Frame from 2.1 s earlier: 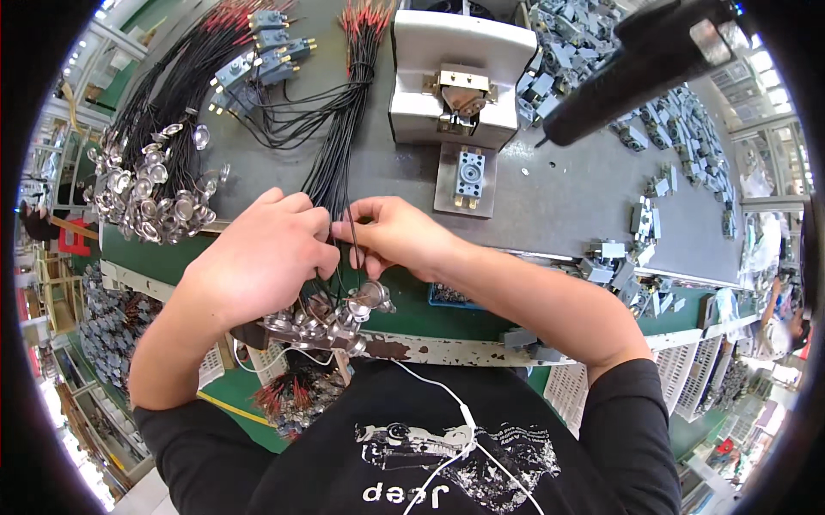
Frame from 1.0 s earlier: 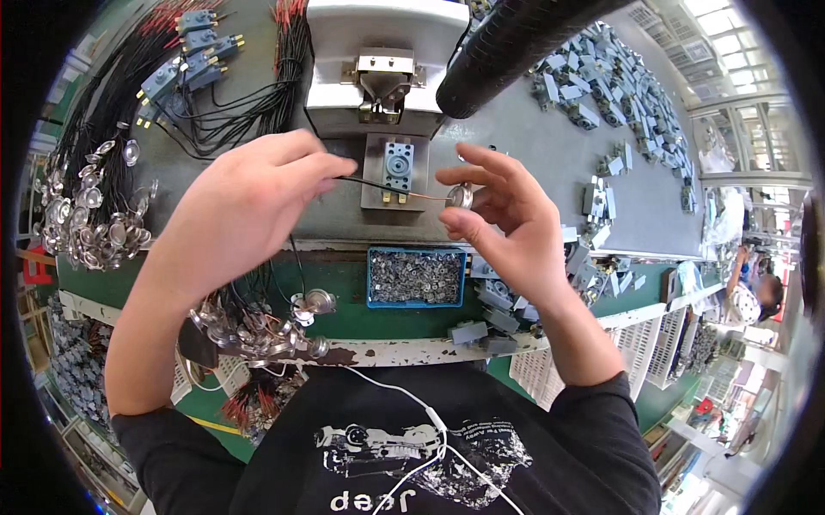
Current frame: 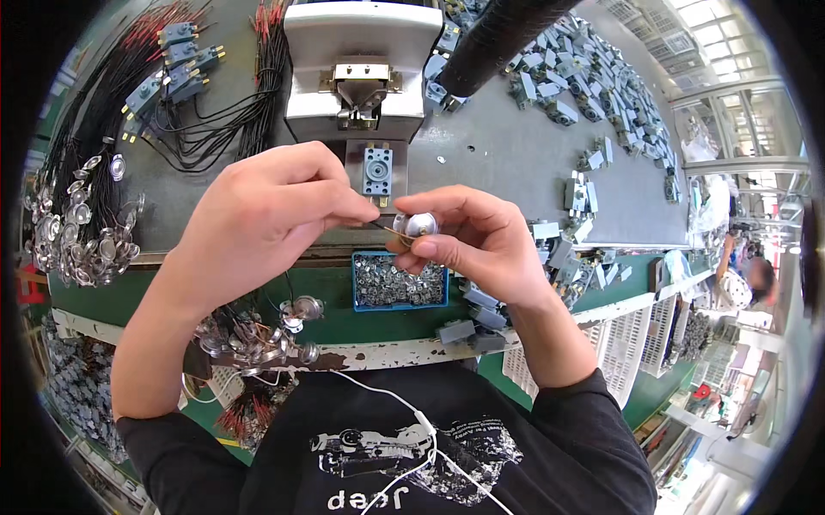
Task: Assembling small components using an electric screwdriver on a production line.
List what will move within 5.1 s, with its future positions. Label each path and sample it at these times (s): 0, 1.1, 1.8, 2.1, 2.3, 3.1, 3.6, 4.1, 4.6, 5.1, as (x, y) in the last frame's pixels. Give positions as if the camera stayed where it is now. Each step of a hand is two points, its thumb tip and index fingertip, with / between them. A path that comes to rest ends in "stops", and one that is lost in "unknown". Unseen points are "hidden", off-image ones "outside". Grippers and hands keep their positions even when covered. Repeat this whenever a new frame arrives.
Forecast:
black electric screwdriver: (509, 28) (509, 28) (503, 14) outside outside (482, 11) (459, 17) (455, 25) (481, 5) outside
black lead with metal disc: (420, 228) (378, 174) (377, 174) (371, 176) (376, 174) (380, 174) (375, 176) (381, 181) (373, 173) (373, 173)
left hand: (330, 220)/(362, 213) (364, 194)/(366, 172) (371, 198)/(363, 179) (372, 197)/(361, 181) (374, 196)/(365, 179) (377, 201)/(366, 179) (377, 197)/(368, 178) (374, 204)/(363, 182) (376, 298)/(375, 296) (394, 307)/(397, 299)
right hand: (417, 242)/(398, 198) (654, 128)/(682, 69) outside outside outside outside (343, 23)/outside (328, 36)/outside outside outside

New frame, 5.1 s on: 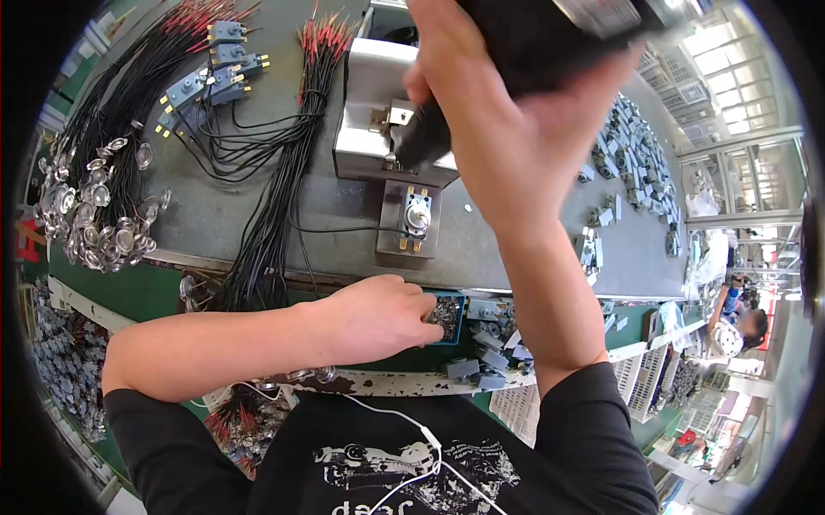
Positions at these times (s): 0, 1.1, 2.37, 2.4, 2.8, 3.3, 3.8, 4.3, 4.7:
black electric screwdriver: (516, 45) (592, 145) (595, 96) stops
blue-gray switch housing: (415, 216) (415, 216) (411, 219) (392, 187) hidden hidden hidden hidden hidden
blue-gray switch housing: hidden hidden hidden hidden (563, 177) (434, 212) (416, 214) (410, 229) (409, 224)
black lead with metal disc: (416, 215) (416, 215) (406, 225) (381, 190) hidden hidden hidden hidden hidden
black lead with metal disc: (329, 330) (329, 330) (329, 330) (329, 330) (329, 330) (334, 330) (354, 321) (369, 310) (374, 304)
left hand: (410, 339)/(413, 332) (413, 236)/(411, 203) (366, 219)/(389, 179) (338, 179)/(351, 132) (239, 141)/(246, 110) (314, 308)/(324, 284) (322, 287)/(320, 272) (341, 245)/(344, 231) (346, 239)/(350, 223)
right hand: (385, 25)/outside (495, 128)/(510, 106) (649, 141)/(737, 153) (655, 149)/(728, 157) (568, 181)/(569, 154) (419, 252)/(425, 173) (460, 226)/(411, 207) (432, 246)/(393, 194) (415, 246)/(400, 186)

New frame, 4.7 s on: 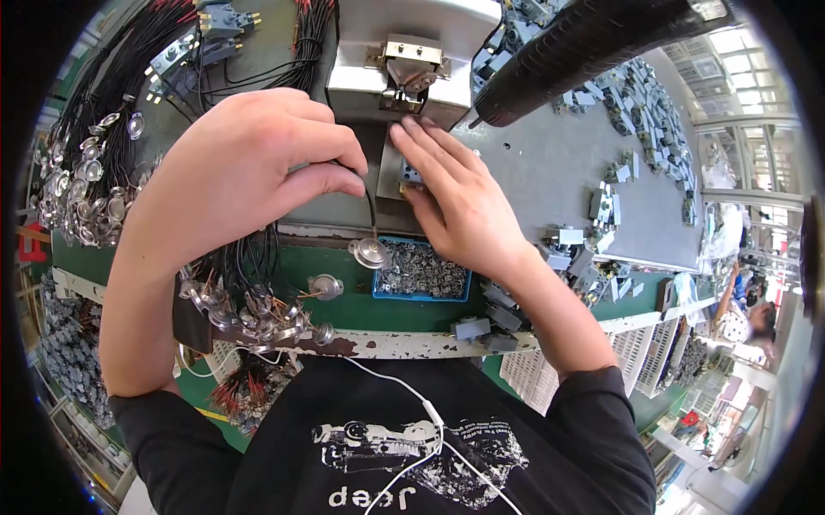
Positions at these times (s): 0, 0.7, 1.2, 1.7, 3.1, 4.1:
black electric screwdriver: (586, 45) (586, 45) (586, 45) (586, 45) outside (598, 26)
blue-gray switch housing: (411, 170) (426, 159) stops
black lead with metal disc: (370, 252) (492, 184) (451, 213) (461, 201) (425, 167) (422, 165)
left hand: (339, 183)/(343, 166) (370, 199)/(388, 178) (375, 200)/(389, 188) (381, 197)/(411, 200) (404, 180)/(403, 163) (405, 182)/(405, 163)
right hand: (419, 196)/(400, 130) (450, 214)/(451, 152) (453, 197)/(420, 186) (448, 216)/(428, 178) outside outside

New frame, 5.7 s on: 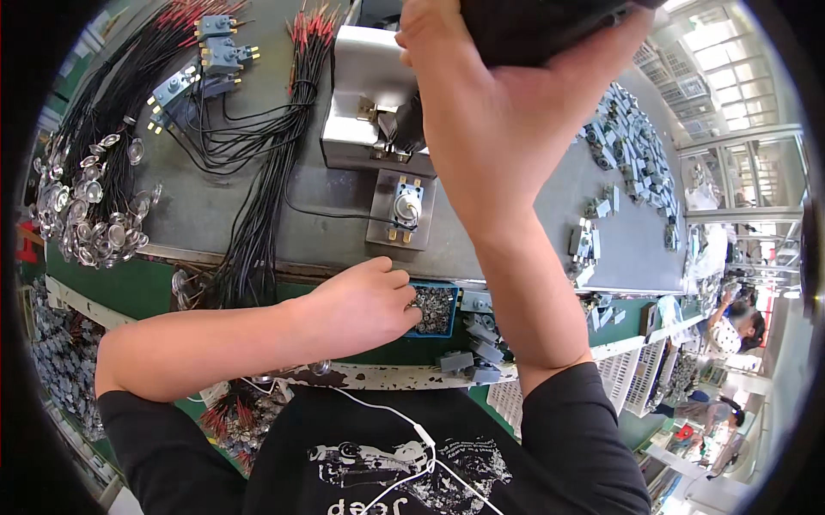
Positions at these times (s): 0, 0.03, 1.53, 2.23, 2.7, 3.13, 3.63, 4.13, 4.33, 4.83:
black electric screwdriver: (503, 26) (501, 23) (612, 156) (611, 154) (593, 171) (555, 110) (568, 135) (584, 126) (636, 110) (636, 110)
blue-gray switch housing: (407, 209) (407, 209) (407, 209) (407, 209) (407, 209) (407, 209) (407, 209) (394, 226) (297, 42) hidden
black lead with metal disc: (409, 206) (409, 206) (409, 206) (409, 206) (409, 206) (409, 206) (409, 206) (422, 238) (268, 45) hidden
left hand: (383, 322)/(384, 317) (383, 322)/(384, 317) (399, 225)/(391, 216) (398, 226)/(397, 199) (398, 230)/(401, 196) (397, 227)/(400, 188) (396, 231)/(404, 190) (369, 250)/(399, 216) (276, 92)/(280, 49) (263, 279)/(267, 268)
right hand: outside outside (499, 125)/(573, 75) (519, 129)/(557, 85) (537, 127)/(599, 82) (447, 114)/(471, 87) (425, 69)/(419, 48) (612, 104)/(714, 85) (586, 219)/(611, 194) (523, 221)/(509, 153)

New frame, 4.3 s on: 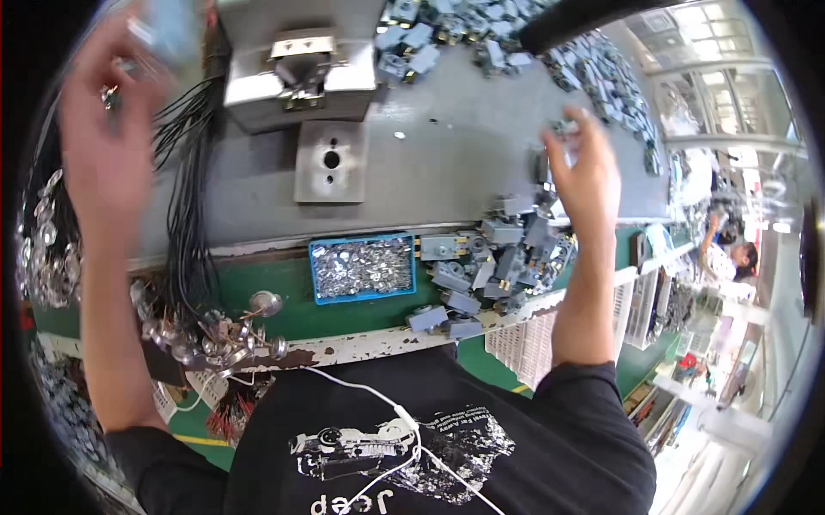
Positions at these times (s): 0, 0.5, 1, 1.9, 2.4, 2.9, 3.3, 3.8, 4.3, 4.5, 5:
blue-gray switch housing: hidden (432, 131) (319, 163) stops
black lead with metal disc: (264, 304) (264, 304) (264, 304) (313, 240) (314, 233) (299, 260) (295, 264) (280, 256) (254, 302) (290, 104) (362, 210)
left hand: (160, 85)/(154, 42) (195, 281)/(198, 267) (216, 304)/(208, 297) (251, 259)/(245, 247) (269, 255)/(261, 242) (256, 267)/(247, 256) (246, 262)/(245, 248) (247, 259)/(242, 246) (241, 253)/(237, 238) (193, 175)/(192, 162) (312, 254)/(314, 229)
right hand: (547, 138)/(572, 108) (459, 145)/(432, 72) (327, 193)/(322, 127) (315, 274)/(287, 243) (312, 268)/(300, 231) (318, 283)/(286, 266) (322, 278)/(272, 268) (291, 244)/(247, 229) (277, 302)/(239, 309) (310, 289)/(269, 260) (366, 218)/(354, 179)

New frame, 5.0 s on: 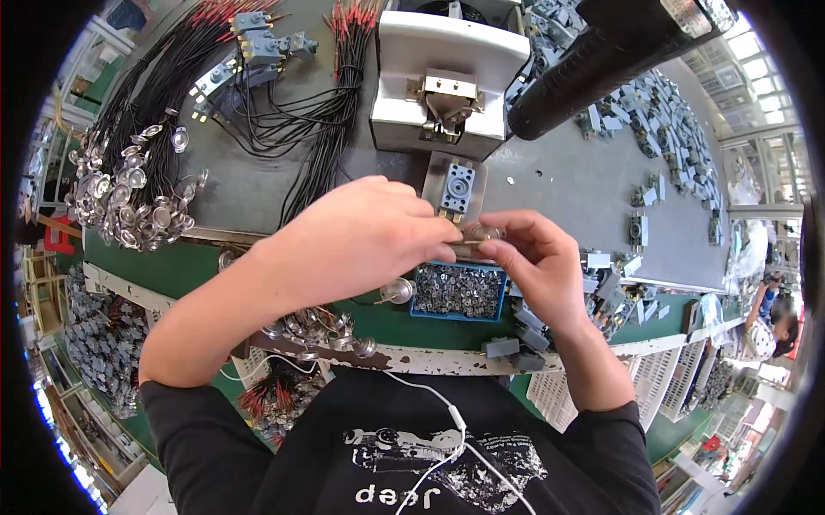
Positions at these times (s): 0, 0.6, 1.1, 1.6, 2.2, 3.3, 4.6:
black electric screwdriver: (612, 54) (612, 54) (612, 54) (612, 54) (612, 54) (495, 5) (553, 52)
black lead with metal disc: (480, 236) (482, 223) (489, 224) (442, 240) (445, 185) (456, 191) (451, 187)
left hand: (437, 261)/(443, 241) (433, 228)/(436, 217) (424, 223)/(454, 222) (414, 260)/(437, 233) (424, 200)/(439, 178) (438, 205)/(442, 185) (434, 202)/(437, 184)
right hand: (485, 243)/(481, 208) (505, 206)/(477, 195) (489, 226)/(468, 200) (476, 252)/(474, 193) (695, 13)/(704, 9) outside (438, 34)/outside

